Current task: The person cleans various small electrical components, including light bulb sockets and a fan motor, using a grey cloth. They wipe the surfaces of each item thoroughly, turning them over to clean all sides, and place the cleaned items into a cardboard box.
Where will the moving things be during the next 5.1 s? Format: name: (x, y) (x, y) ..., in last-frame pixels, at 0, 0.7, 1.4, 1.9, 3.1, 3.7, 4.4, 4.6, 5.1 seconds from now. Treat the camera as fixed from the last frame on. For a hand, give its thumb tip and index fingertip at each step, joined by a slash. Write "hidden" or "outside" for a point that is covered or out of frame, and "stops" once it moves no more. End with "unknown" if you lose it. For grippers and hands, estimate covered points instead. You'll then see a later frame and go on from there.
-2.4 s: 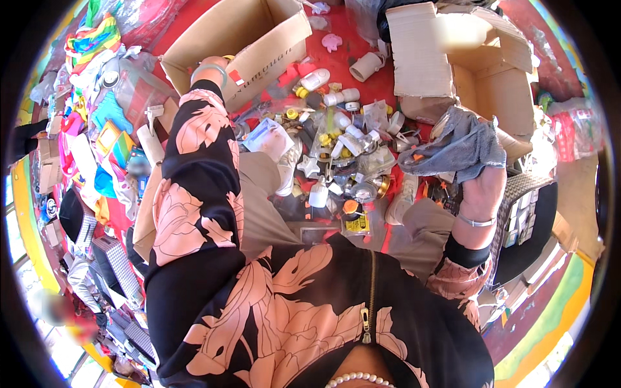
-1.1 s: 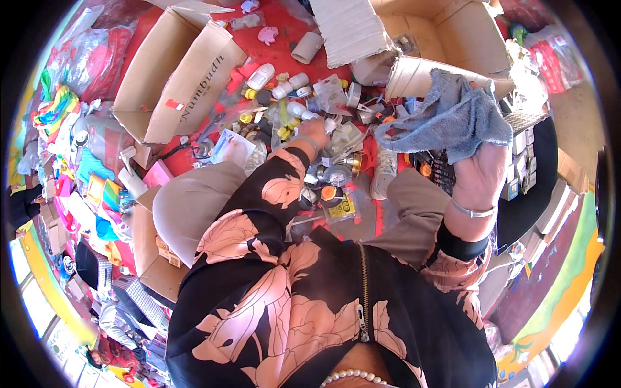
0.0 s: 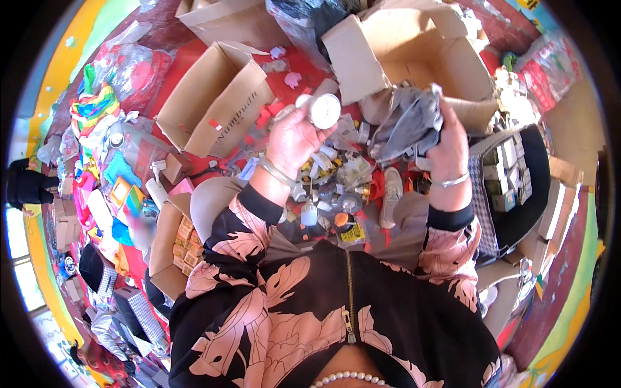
grey cloth: (409, 121) (461, 180) (467, 179) (454, 174) (380, 171) (420, 156) (408, 148) (409, 142) (404, 153)
white spotlight with round base: hidden hidden hidden (333, 130) (345, 138) (395, 139) (372, 167) (370, 166) (364, 155)
left hand: (300, 104)/(313, 95) (298, 140)/(289, 134) (356, 136)/(346, 132) (322, 136)/(316, 126) (320, 151)/(323, 140) (318, 151)/(328, 166) (352, 217)/(371, 164) (346, 204)/(367, 168) (298, 154)/(339, 144)
right hand: (443, 100)/(431, 93) (493, 178)/(485, 163) (498, 181)/(485, 163) (483, 169)/(474, 154) (386, 180)/(414, 132) (444, 138)/(437, 117) (404, 134)/(392, 126) (405, 130)/(391, 126) (399, 134)/(389, 128)

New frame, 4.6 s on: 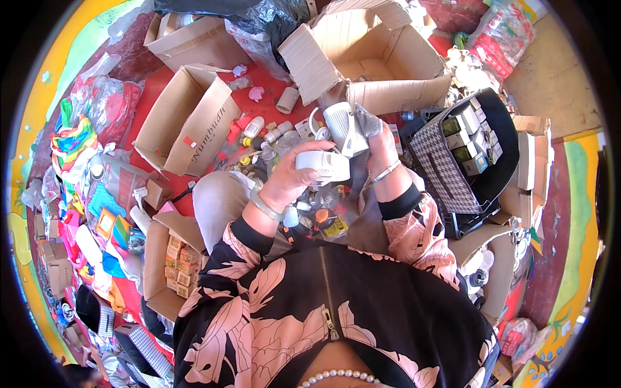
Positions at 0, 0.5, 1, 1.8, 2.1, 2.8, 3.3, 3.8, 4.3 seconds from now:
grey cloth: (368, 121) (365, 133) (347, 128) (339, 156) (353, 142) (395, 99) (311, 141) (353, 96) (380, 91)
white spotlight with round base: (335, 145) (328, 139) (311, 126) (376, 140) (352, 155) (327, 136) (308, 142) (316, 132) (286, 116)
left hand: (316, 175)/(331, 145) (268, 141)/(304, 131) (302, 157)/(305, 133) (303, 153)/(311, 143) (332, 140)/(330, 117) (315, 155)/(318, 111) (316, 164)/(317, 129) (310, 151)/(305, 112) (266, 112)/(272, 92)
right hand: (361, 111)/(349, 111) (357, 117)/(348, 114) (365, 107)/(348, 97) (395, 108)/(378, 103) (361, 112)/(355, 108) (440, 89)/(411, 70) (303, 121)/(304, 113) (381, 73)/(364, 71) (424, 78)/(401, 66)

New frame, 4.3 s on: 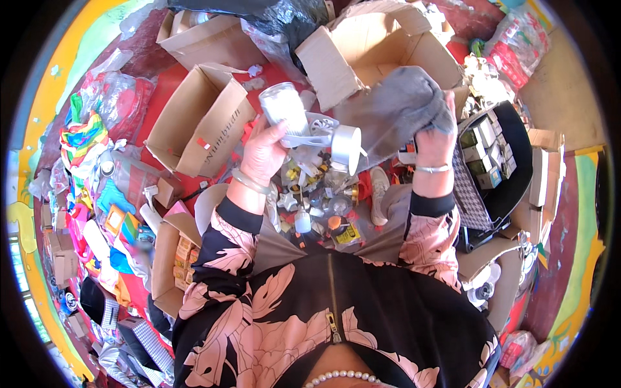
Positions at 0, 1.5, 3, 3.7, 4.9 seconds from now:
grey cloth: (403, 105) (366, 150) (342, 184) (352, 183) (340, 180)
white spotlight with round base: (307, 128) (151, 155) hidden hidden hidden
round silver finned downlight: hidden hidden (214, 193) (214, 193) (213, 113)
white paper leaflet: hidden hidden (234, 188) (248, 164) (247, 143)
left hand: (286, 124)/(292, 102) (134, 180)/(142, 161) (204, 160)/(205, 155) (241, 168)/(242, 166) (188, 144)/(198, 148)
right hand: (448, 95)/(425, 80) (387, 114)/(372, 116) (353, 152)/(346, 155) (362, 151)/(354, 155) (350, 151)/(342, 151)

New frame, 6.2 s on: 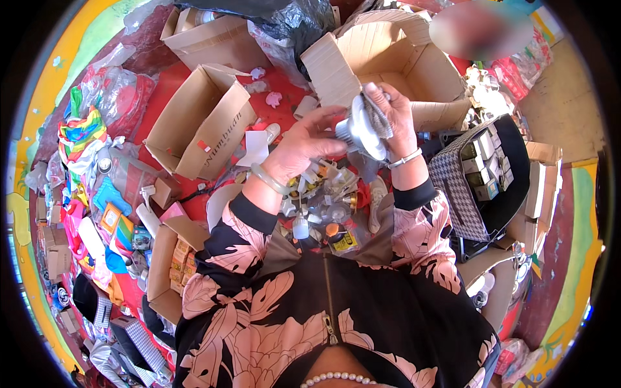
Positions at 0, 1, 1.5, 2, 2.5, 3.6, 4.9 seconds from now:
grey cloth: (378, 116) (325, 111) (316, 143) (322, 147) (352, 138) (307, 135) (306, 150)
round silver finned downlight: (361, 128) hidden hidden (317, 119) (253, 96) (289, 89) (287, 89)
left hand: (340, 144)/(344, 113) (317, 122)/(324, 106) (335, 128)/(324, 107) (327, 128)/(320, 112) (278, 94)/(271, 91) (292, 100)/(303, 90) (284, 95)/(298, 84)
right hand: (370, 86)/(365, 96) (324, 147)/(319, 111) (320, 137)/(314, 110) (325, 121)/(323, 101) (398, 99)/(372, 98) (300, 111)/(312, 98) (312, 126)/(301, 128)

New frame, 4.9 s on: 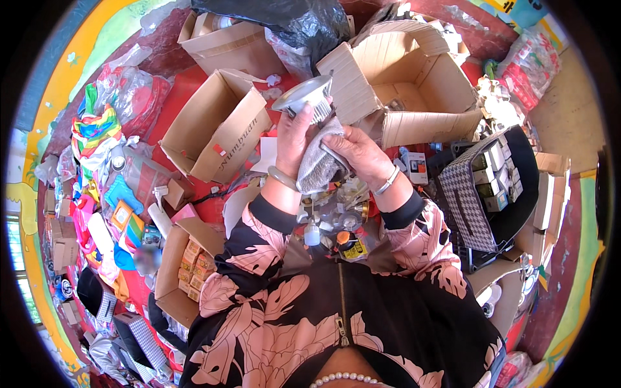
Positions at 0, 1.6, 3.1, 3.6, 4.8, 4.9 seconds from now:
grey cloth: (322, 158) (352, 117) (349, 122) (380, 118) (351, 128) (360, 135)
round silver finned downlight: (306, 98) (342, 126) (334, 126) (344, 122) (335, 129) (337, 125)
left hand: (303, 104)/(315, 93) (349, 135)/(353, 137) (343, 135)/(346, 134) (342, 131)/(347, 133) (342, 146)/(330, 119) (343, 145)/(326, 112)
right hand: (329, 135)/(318, 136) (363, 126)/(364, 111) (354, 129)/(352, 110) (398, 113)/(380, 107) (362, 133)/(357, 113) (363, 133)/(358, 114)

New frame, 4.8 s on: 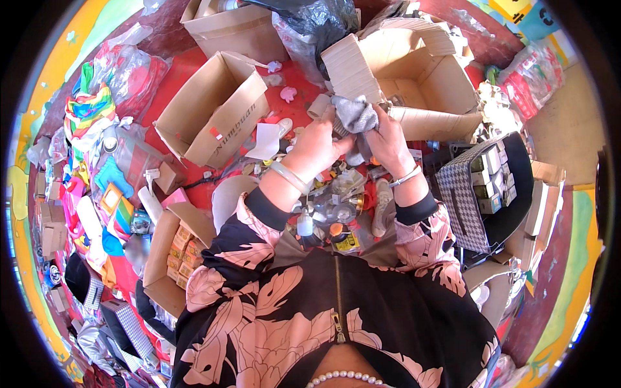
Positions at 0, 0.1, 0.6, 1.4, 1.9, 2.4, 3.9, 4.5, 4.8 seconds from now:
grey cloth: (357, 118) (365, 126) (373, 124) (381, 126) (375, 131) (401, 122) (379, 123) (377, 124) (355, 132)
round silver finned downlight: (340, 118) (342, 114) (346, 103) (347, 116) (349, 127) (325, 110) (347, 130) (348, 123) (345, 131)
left hand: (346, 136)/(336, 108) (347, 135)/(332, 101) (352, 120)/(338, 86) (359, 142)/(337, 99) (352, 152)/(341, 108) (337, 132)/(323, 98) (357, 153)/(336, 110) (363, 149)/(337, 106) (358, 149)/(337, 109)
right hand: (367, 124)/(364, 104) (368, 125)/(364, 105) (374, 119)/(370, 104) (382, 119)/(377, 114) (374, 134)/(372, 116) (405, 111)/(404, 103) (397, 118)/(397, 105) (376, 121)/(380, 114) (375, 125)/(372, 118)

